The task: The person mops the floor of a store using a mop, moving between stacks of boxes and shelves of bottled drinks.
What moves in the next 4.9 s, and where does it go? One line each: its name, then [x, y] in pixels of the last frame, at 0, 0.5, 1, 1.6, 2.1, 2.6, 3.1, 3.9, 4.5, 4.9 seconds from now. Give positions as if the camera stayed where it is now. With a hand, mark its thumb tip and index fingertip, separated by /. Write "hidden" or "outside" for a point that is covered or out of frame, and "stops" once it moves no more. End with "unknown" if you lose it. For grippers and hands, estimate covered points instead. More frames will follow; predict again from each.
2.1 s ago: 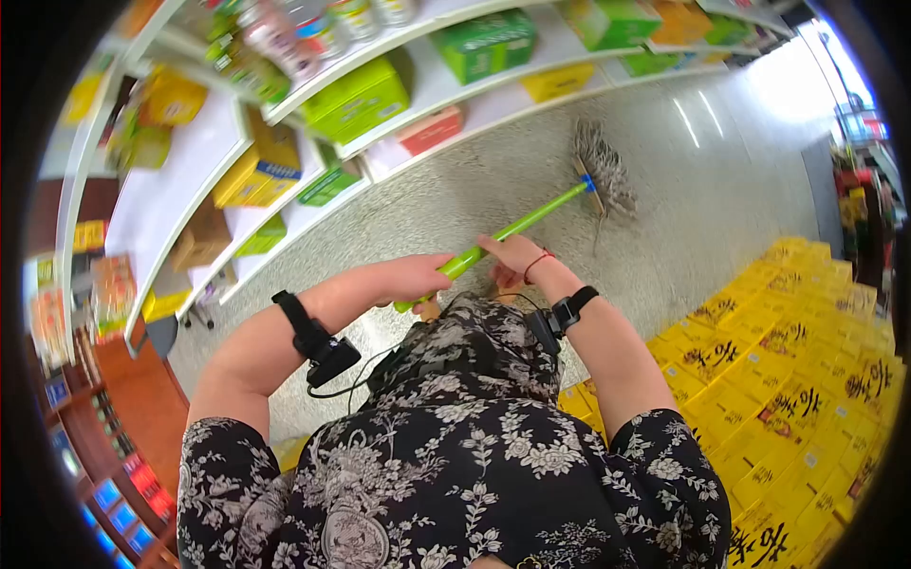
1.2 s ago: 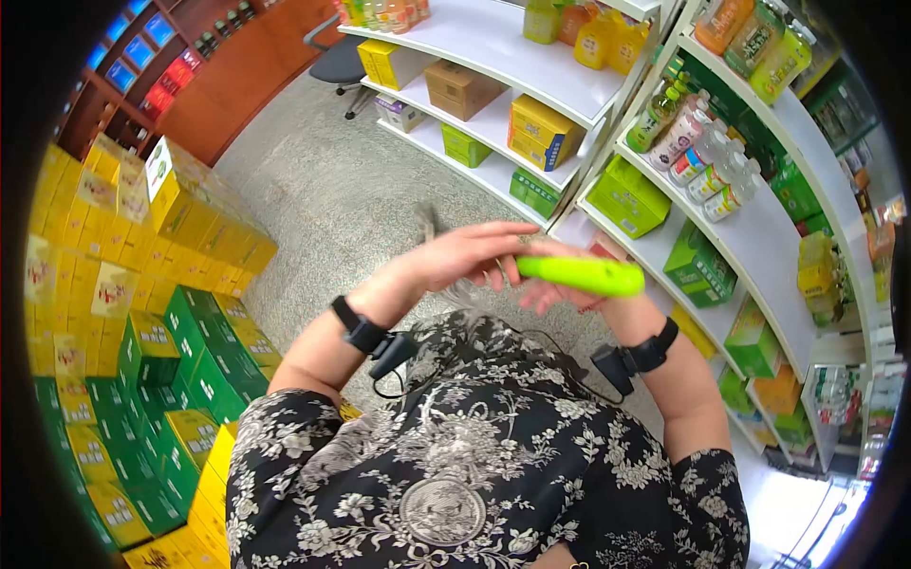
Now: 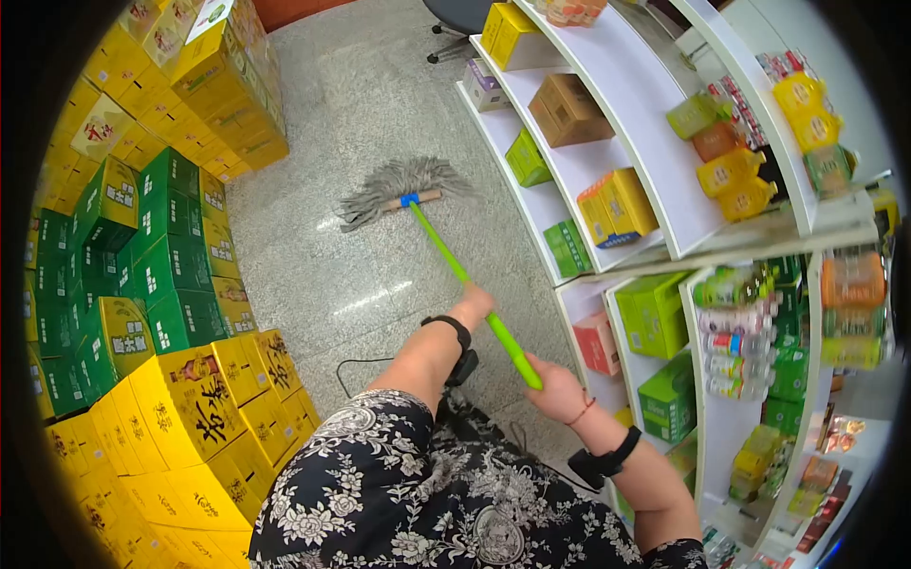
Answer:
string mop with green handle: [448, 257] [430, 168] [450, 224] [536, 367] [524, 272] [514, 145] [521, 183] [560, 367] [373, 309] [291, 286]
left hand: [486, 308]/[484, 307] [456, 206]/[437, 197] [482, 275]/[459, 258] [574, 414]/[556, 418] [555, 327]/[546, 327] [533, 184]/[526, 185] [540, 232]/[524, 228] [608, 388]/[581, 381] [434, 319]/[408, 311] [345, 282]/[344, 288]
right hand: [527, 392]/[528, 354] [485, 250]/[491, 230] [525, 356]/[529, 323] [606, 507]/[613, 476] [606, 402]/[609, 374] [583, 216]/[581, 198] [603, 284]/[599, 257] [676, 456]/[668, 433] [500, 405]/[484, 373] [386, 340]/[370, 310]

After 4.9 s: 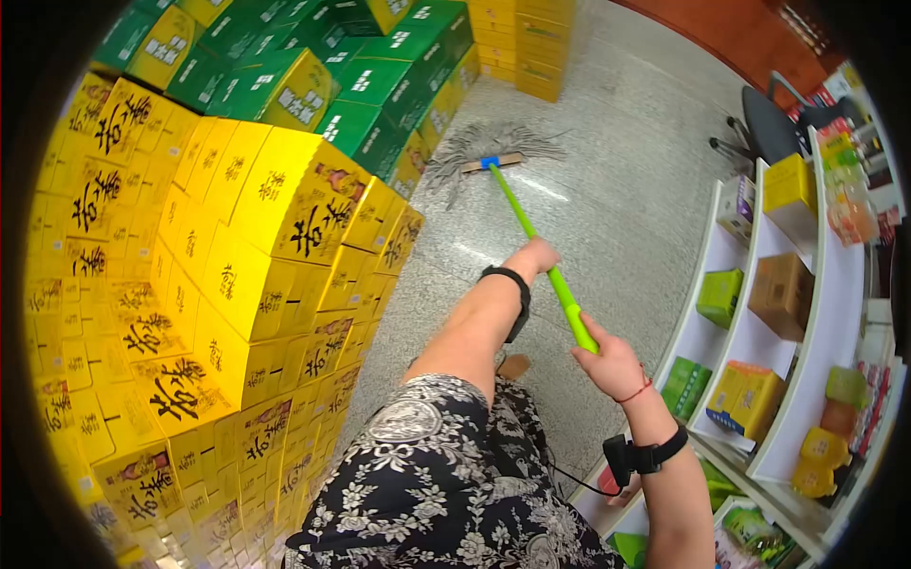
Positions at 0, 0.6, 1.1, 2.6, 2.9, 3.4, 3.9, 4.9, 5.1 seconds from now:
string mop with green handle: [522, 218] [516, 326] [505, 476] [438, 416] [434, 505] [424, 533] [399, 456] [417, 541] [424, 565]
left hand: [556, 258]/[546, 260] [562, 376]/[547, 360] [559, 520]/[544, 504] [478, 457]/[460, 427] [471, 542]/[461, 518] outside/[454, 553] [439, 475]/[435, 459] [455, 566]/[442, 544] outside
right hand: [576, 350]/[584, 313] [568, 498]/[580, 466] outside [450, 555]/[462, 536] outside outside [410, 566]/[420, 552] outside outside

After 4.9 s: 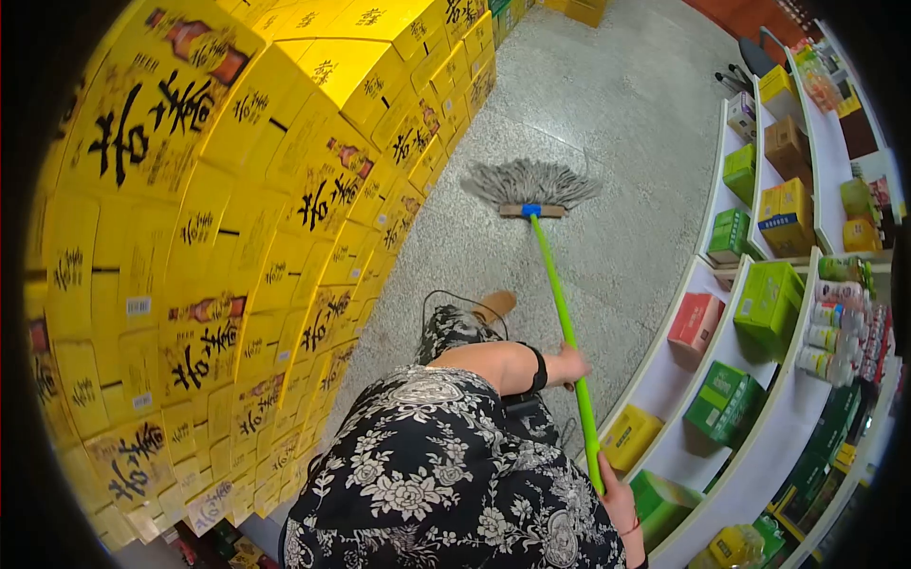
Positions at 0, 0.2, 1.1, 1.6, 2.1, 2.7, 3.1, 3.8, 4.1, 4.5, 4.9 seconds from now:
string mop with green handle: [555, 289] [548, 363] [510, 274] [499, 239] [495, 395] [472, 455] [449, 334] [453, 382] [463, 485] [454, 508] [426, 436]
left hand: [588, 364]/[562, 338] [582, 444]/[570, 445] [547, 332]/[537, 318] [525, 284]/[506, 261] [529, 446]/[521, 447] [515, 502]/[505, 506] [489, 366]/[476, 344] [487, 417]/[479, 401] [504, 526]/[488, 498] [493, 550]/[480, 521] [473, 477]/[465, 451]
right hand: [588, 486]/[606, 451] [589, 549]/[593, 527] [532, 452]/[548, 420] [516, 393]/[534, 361] [510, 555]/[526, 533] outside [467, 481]/[480, 456] [453, 528]/[473, 506] outside outside [428, 568]/[442, 552]

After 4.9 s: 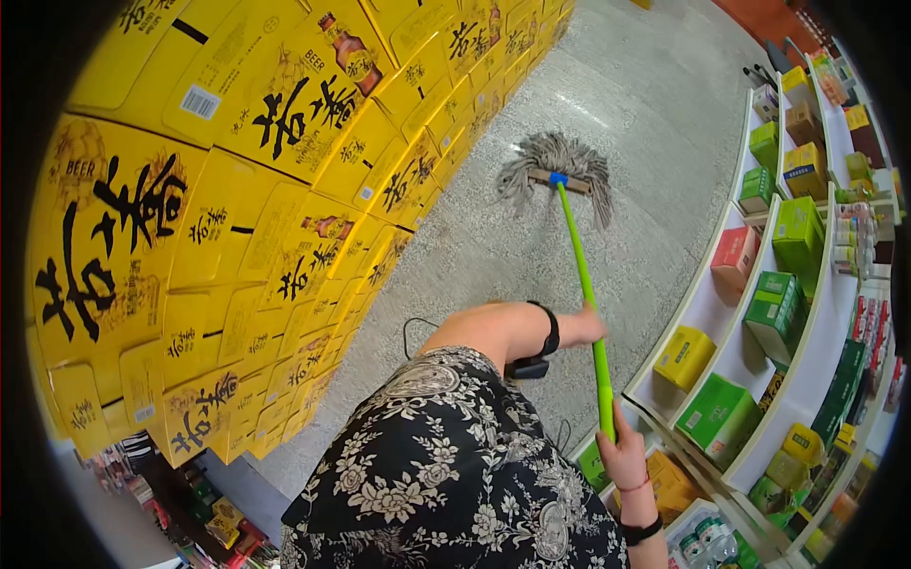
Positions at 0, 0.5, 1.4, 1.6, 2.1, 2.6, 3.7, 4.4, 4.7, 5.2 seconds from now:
string mop with green handle: [579, 253] [559, 163] [569, 418] [577, 428] [656, 300] [696, 253] [620, 463] [727, 348] [734, 339] [669, 391]
left hand: [604, 330]/[589, 305] [576, 219]/[559, 199] [561, 493]/[550, 493] [566, 502]/[556, 501] [641, 372]/[630, 374] [679, 296]/[668, 285] [591, 523]/[579, 519] [699, 387]/[693, 379] [705, 370]/[701, 356] [623, 426]/[623, 412]
right hand: [599, 435]/[615, 403] [576, 290]/[592, 261] outside/[552, 556] outside/[557, 556] [632, 469]/[650, 445] [693, 379]/[705, 358] outside/[578, 568] [697, 466]/[709, 448] [709, 450]/[721, 433] [625, 534]/[644, 516]

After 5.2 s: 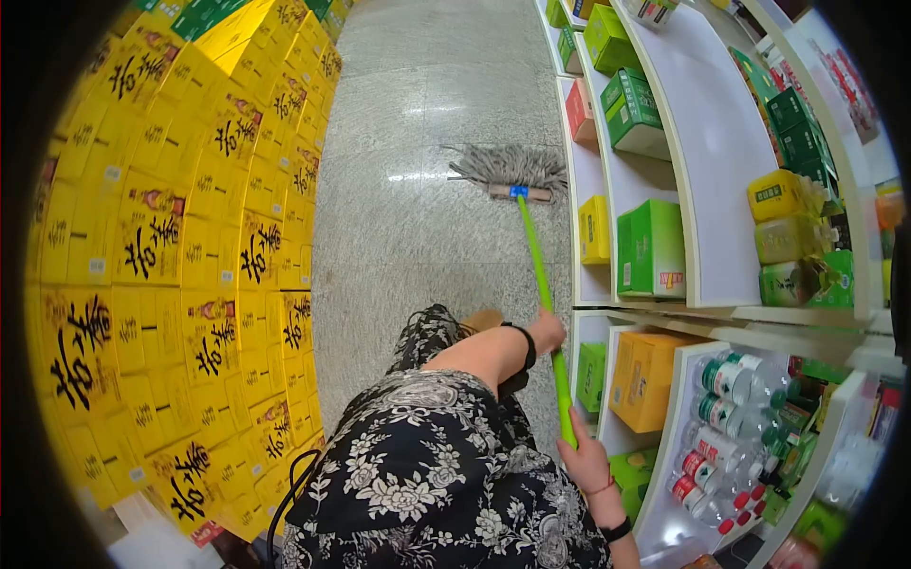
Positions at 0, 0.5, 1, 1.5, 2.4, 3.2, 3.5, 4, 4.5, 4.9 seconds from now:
string mop with green handle: [537, 259] [520, 397] [499, 313] [466, 248] [448, 459] [348, 408] [321, 363] [339, 393] [424, 512] [443, 528]
left hand: [552, 331]/[544, 318] [551, 462]/[538, 462] [532, 374]/[527, 375] [495, 296]/[482, 275] [499, 497]/[489, 486] [410, 424]/[410, 426] [376, 377]/[366, 362] [398, 411]/[388, 400] [473, 549]/[465, 542] [479, 568]/[473, 568]
right hand: [562, 443]/[576, 408] [549, 562]/[557, 540] [525, 490]/[539, 461] [484, 400]/[501, 364] outside [423, 531]/[419, 508] [381, 475]/[379, 449] [404, 520]/[404, 497] outside outside

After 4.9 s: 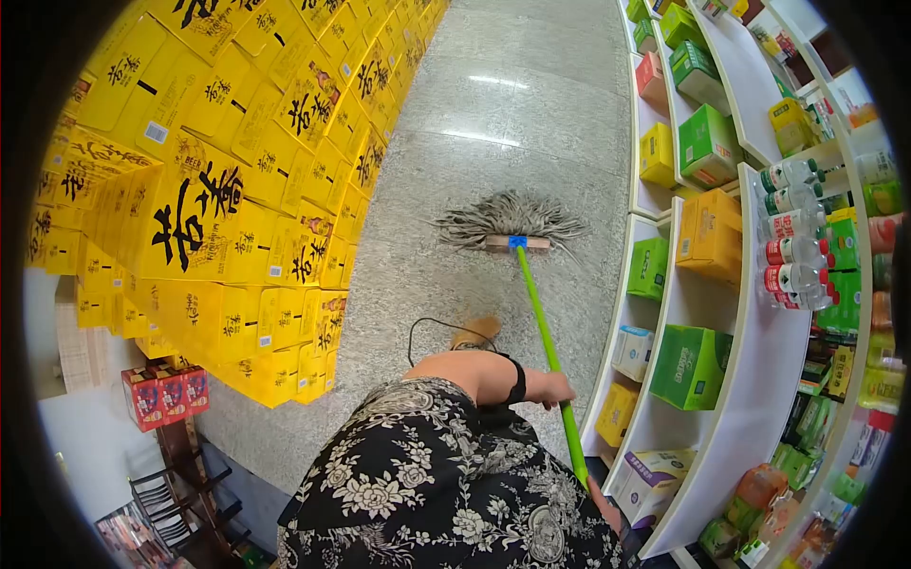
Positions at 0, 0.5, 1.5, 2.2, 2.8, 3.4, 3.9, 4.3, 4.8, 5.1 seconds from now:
string mop with green handle: [541, 319] [538, 187] [562, 324] [582, 415] [642, 308] [598, 432] [561, 490] [573, 441] [577, 386] [556, 410]
left hand: [573, 397]/[560, 403] [569, 254]/[561, 258] [581, 394]/[566, 399] [586, 479]/[572, 483] [632, 349]/[625, 336] [594, 483]/[580, 478] [564, 552]/[552, 549] [578, 493]/[566, 493] [578, 419]/[567, 407] [557, 445]/[548, 438]
right hand: [578, 505]/[590, 479] [575, 325]/[588, 298] [574, 493]/[590, 468] [560, 565]/[579, 547] [643, 432]/[656, 411] [577, 560]/[593, 541] outside outside/[573, 552] [560, 501]/[576, 479] [541, 534]/[558, 513]

